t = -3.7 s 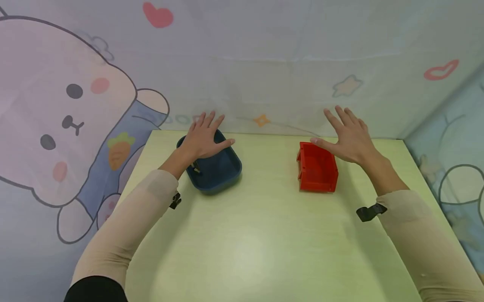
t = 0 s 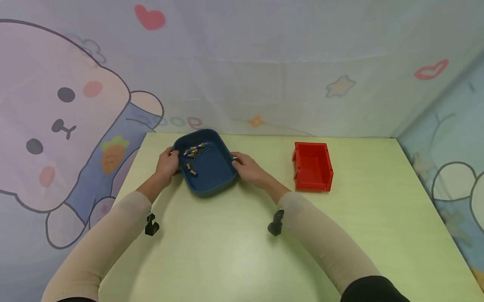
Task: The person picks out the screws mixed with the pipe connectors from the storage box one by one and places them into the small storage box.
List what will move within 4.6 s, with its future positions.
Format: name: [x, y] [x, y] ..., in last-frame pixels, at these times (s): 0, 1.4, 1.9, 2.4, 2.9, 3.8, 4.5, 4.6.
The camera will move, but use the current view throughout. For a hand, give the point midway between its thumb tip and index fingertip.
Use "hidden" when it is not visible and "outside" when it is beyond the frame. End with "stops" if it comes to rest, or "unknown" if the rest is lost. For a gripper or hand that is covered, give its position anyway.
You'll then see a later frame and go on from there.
dark blue storage box: [206, 163] [244, 160] [251, 162] stops
left hand: [179, 148] [222, 139] [229, 140] [231, 140] [231, 140] [229, 148] stops
right hand: [230, 156] [265, 165] [271, 168] [272, 169] [273, 168] [252, 159] [241, 164] [240, 166]

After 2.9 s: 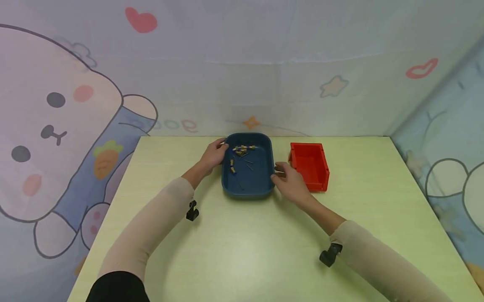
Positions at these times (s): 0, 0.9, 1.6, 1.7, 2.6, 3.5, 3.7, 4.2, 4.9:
left hand: [226, 142] [225, 150] stops
right hand: [270, 169] [249, 161] [238, 166] [237, 168] [237, 180] stops

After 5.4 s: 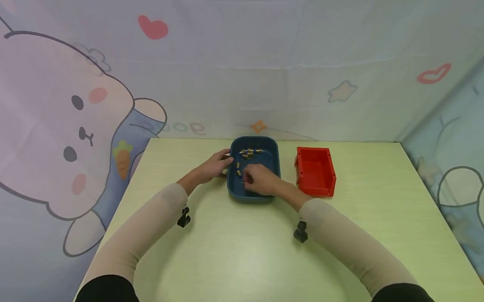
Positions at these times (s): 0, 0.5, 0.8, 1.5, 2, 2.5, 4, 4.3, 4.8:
thin dark screw: [243, 183] [249, 180] [253, 180] [263, 182] [269, 179] [274, 178] [297, 156] [300, 155] [304, 153]
right hand: [244, 181] [250, 179] [254, 179] [263, 182] [269, 180] [273, 177] [295, 158] [297, 157] [302, 154]

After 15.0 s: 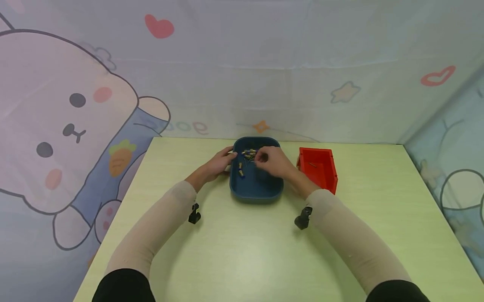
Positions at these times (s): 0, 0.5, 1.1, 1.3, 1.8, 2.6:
thin dark screw: [253, 162] [256, 161] [262, 161] [264, 160] [270, 158] [283, 153]
right hand: [253, 162] [257, 162] [262, 161] [264, 160] [270, 159] [281, 155]

